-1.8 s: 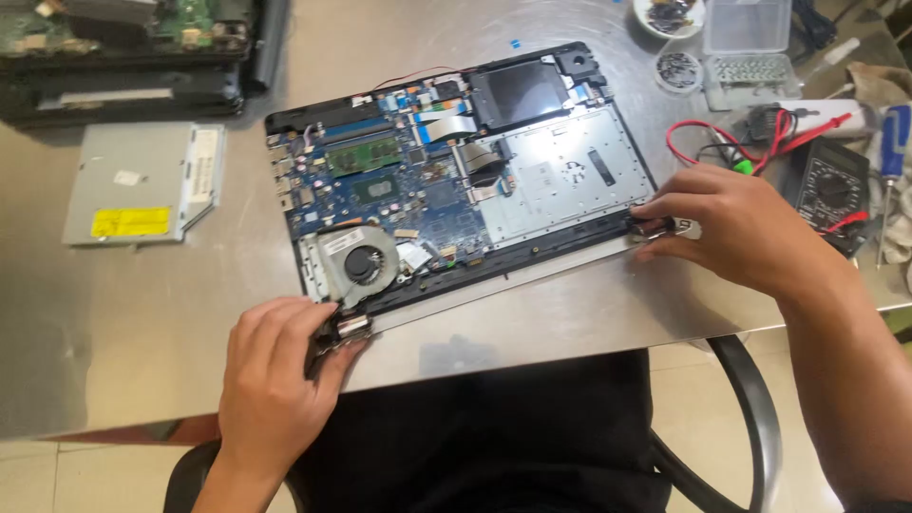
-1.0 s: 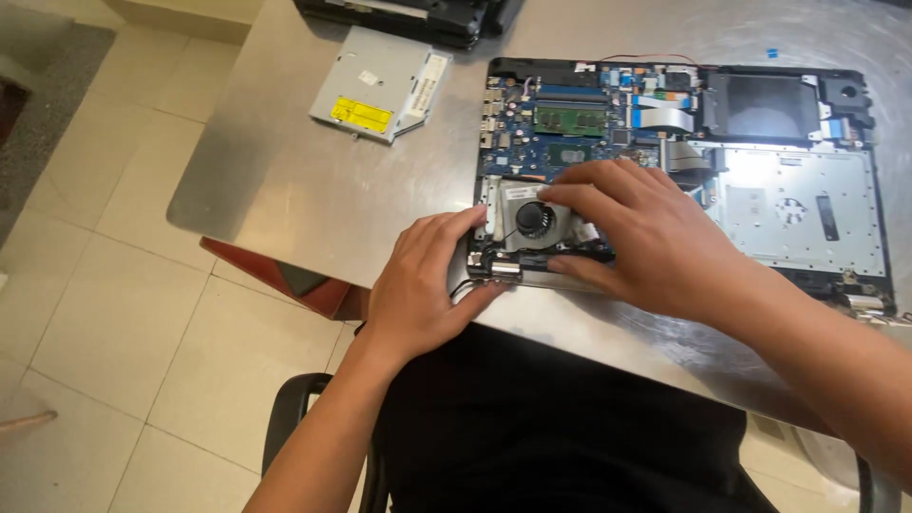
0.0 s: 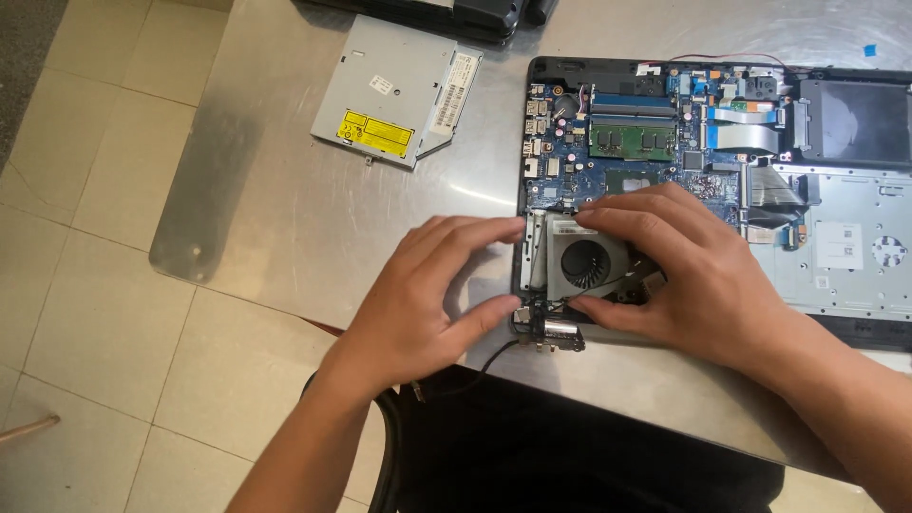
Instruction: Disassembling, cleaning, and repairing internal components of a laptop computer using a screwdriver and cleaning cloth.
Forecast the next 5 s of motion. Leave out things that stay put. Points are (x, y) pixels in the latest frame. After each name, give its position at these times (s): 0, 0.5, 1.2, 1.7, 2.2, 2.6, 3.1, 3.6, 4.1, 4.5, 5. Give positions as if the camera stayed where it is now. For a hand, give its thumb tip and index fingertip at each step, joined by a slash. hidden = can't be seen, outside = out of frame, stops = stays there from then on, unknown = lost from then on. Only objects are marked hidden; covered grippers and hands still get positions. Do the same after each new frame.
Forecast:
silver fan cover plate: (587, 261) (590, 243) (671, 209) (676, 210) (607, 231) (584, 238) (582, 236) (590, 239) (582, 244) stops
left hand: (516, 301)/(520, 226) (522, 280)/(559, 169) (542, 265)/(560, 186) (552, 267)/(569, 186) (540, 246)/(560, 180) (533, 268)/(531, 188) (556, 238)/(546, 186) (560, 234)/(540, 189) (551, 247)/(544, 189) (556, 243)/(576, 188) (555, 249)/(563, 194)
right hand: (572, 304)/(582, 218) (578, 287)/(588, 198) (653, 251)/(666, 166) (660, 253)/(666, 170) (589, 281)/(598, 187) (570, 294)/(577, 203) (567, 285)/(575, 216) (591, 287)/(590, 214) (587, 302)/(576, 220) (599, 271)/(587, 222) (603, 245)/(606, 215)

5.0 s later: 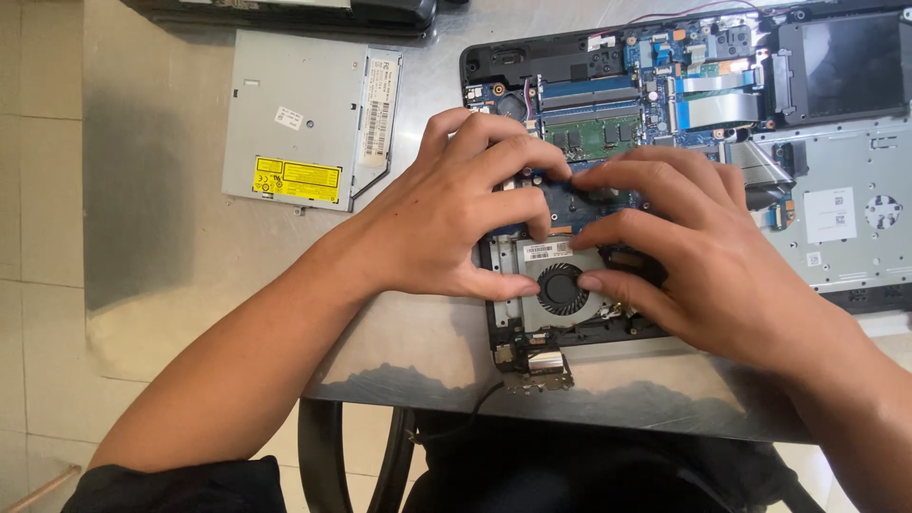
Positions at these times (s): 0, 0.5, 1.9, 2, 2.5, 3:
left hand: (533, 289)/(532, 233) (543, 318)/(563, 267) (540, 329)/(584, 237) (544, 307)/(561, 219) (533, 281)/(539, 212) (532, 278)/(552, 207)
right hand: (585, 282)/(583, 246) (608, 264)/(603, 241) (588, 303)/(588, 249) (586, 308)/(578, 256) (581, 312)/(568, 248) (595, 297)/(587, 235)

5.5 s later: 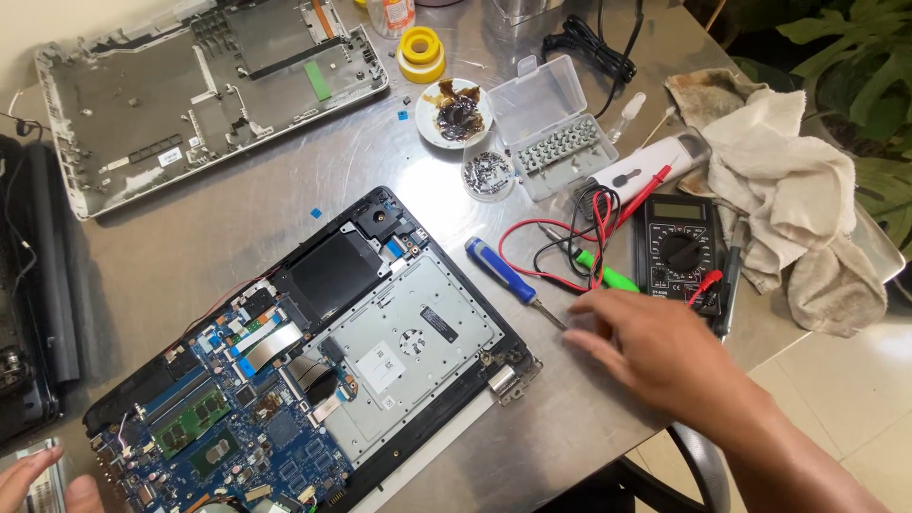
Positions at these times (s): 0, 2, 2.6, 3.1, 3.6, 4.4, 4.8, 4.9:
green-handled screwdriver: (610, 276) (481, 202) (429, 178) (516, 111) (567, 76) (738, 52) (746, 56) (746, 54)
right hand: (572, 335)/(583, 319) (482, 217)/(496, 202) (455, 183)/(445, 204) (530, 113)/(501, 139) (584, 80)/(551, 98) (734, 74)/(700, 81) (741, 77)/(709, 84) (742, 76)/(709, 82)

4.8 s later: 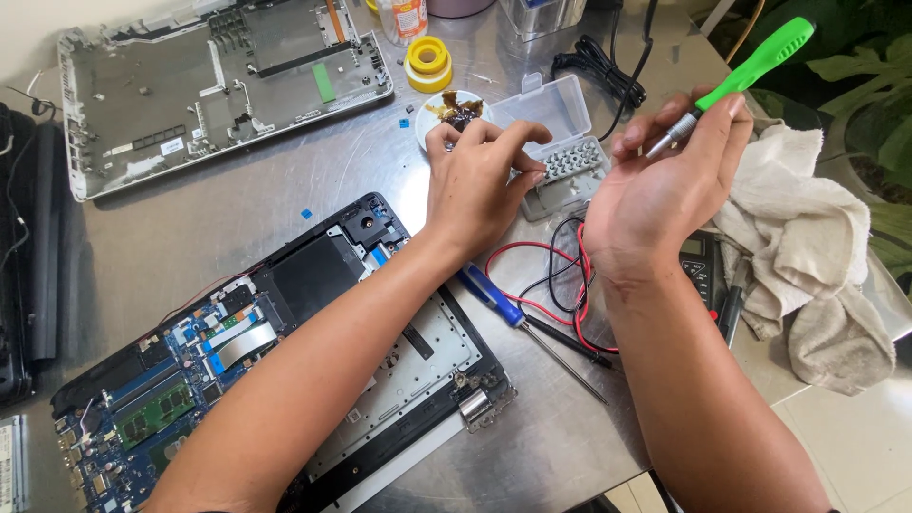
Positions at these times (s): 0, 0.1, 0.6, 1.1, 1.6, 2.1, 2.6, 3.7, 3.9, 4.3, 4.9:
green-handled screwdriver: (738, 81) (738, 80) (758, 87) (760, 97) (760, 96) (740, 109) (723, 107) (703, 74) (713, 77) (749, 76) (743, 75)
left hand: (538, 175)/(547, 142) (537, 178)/(548, 147) (509, 139)/(530, 122) (539, 204)/(530, 135) (515, 182)/(518, 144) (491, 171)/(502, 155) (494, 164)/(501, 152) (540, 189)/(529, 147) (541, 186)/(531, 150) stops
right hand: (732, 103)/(699, 108) (733, 102)/(699, 107) (760, 103)/(723, 104) (778, 101)/(726, 94) (784, 100)/(728, 96) (735, 98)/(721, 99) (715, 99)/(703, 99) (723, 59)/(685, 74) (734, 62)/(699, 76) (768, 64)/(731, 80) (760, 67)/(728, 71)

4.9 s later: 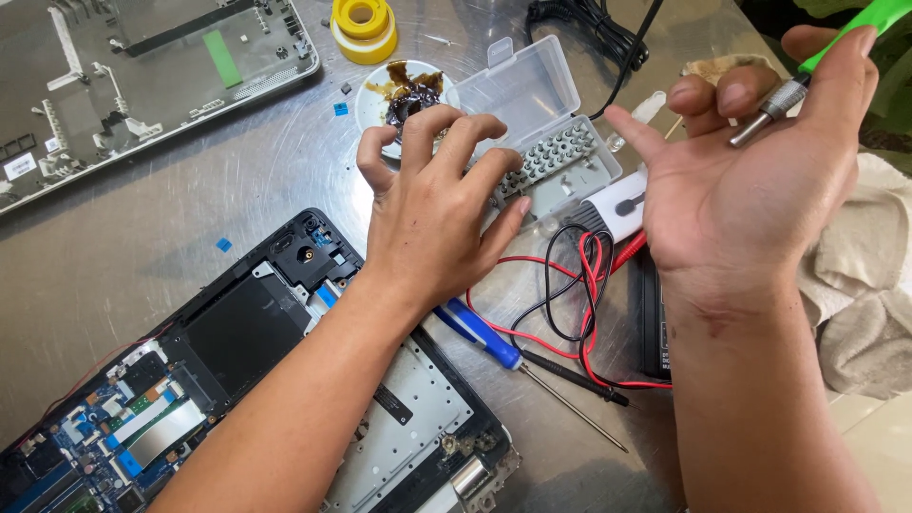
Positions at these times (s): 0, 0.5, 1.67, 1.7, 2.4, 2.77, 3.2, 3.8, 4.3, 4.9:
green-handled screwdriver: (824, 60) outside (747, 36) (736, 43) (611, 116) (598, 124) (592, 129) (599, 115) (537, 141) (532, 138)
small metal screwdriver bit: hidden hidden (575, 84) (571, 83) (506, 132) (481, 149) (474, 154) (500, 165) (478, 192) (476, 189)
left hand: (522, 198)/(510, 166) (560, 159)/(573, 145) (559, 87)/(525, 52) (554, 87)/(520, 53) (490, 140)/(468, 125) (468, 155)/(433, 135) (469, 159)/(433, 138) (486, 212)/(467, 191) (484, 212)/(451, 195) (481, 211)/(453, 184)
right hand: (861, 49)/(795, 51) outside/(836, 55) (724, 20)/(691, 47) (713, 19)/(683, 51) (572, 85)/(564, 116) (547, 112)/(553, 122) (530, 117)/(545, 114) (528, 131)/(556, 109) (486, 166)/(508, 156) (485, 164)/(504, 155)

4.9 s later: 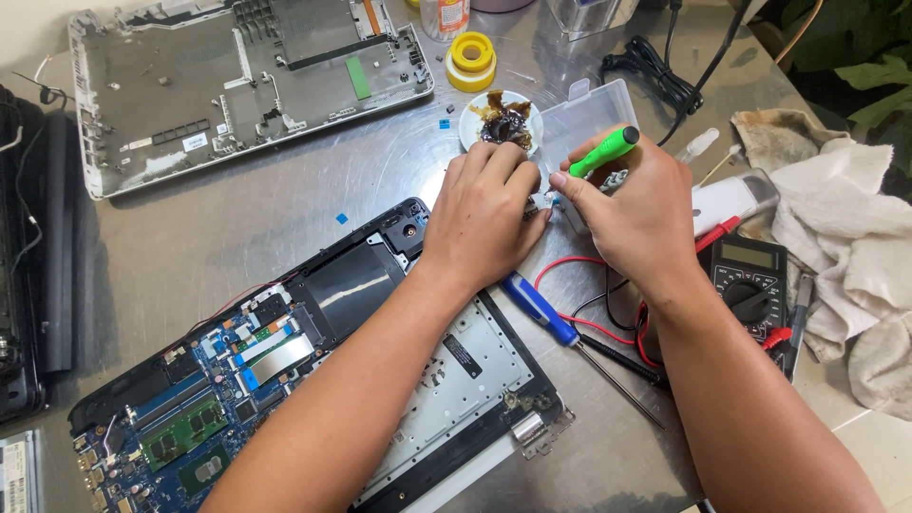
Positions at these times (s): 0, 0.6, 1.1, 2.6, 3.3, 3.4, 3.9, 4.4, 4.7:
open laptop with exposed motherboard: (316, 378) (316, 378) (316, 378) (316, 378) (316, 378) (322, 403) (246, 443) stops
green-handled screwdriver: (598, 155) (652, 127) (623, 141) (656, 130) (507, 222) (452, 281) (128, 498) outside outside
small metal screwdriver bit: (547, 192) (556, 184) (547, 187) (563, 183) (491, 243) (434, 309) outside outside hidden
left hand: (547, 212)/(528, 187) (547, 185)/(543, 187) (542, 186)/(532, 193) (504, 183)/(509, 170) outside outside/(11, 488) outside outside/(71, 509) outside
right hand: (557, 173)/(574, 166) (598, 131)/(617, 133) (563, 149)/(595, 144) (620, 123)/(620, 132) (514, 233)/(496, 198) (450, 277)/(433, 251) outside/(137, 497) outside/(138, 511) outside

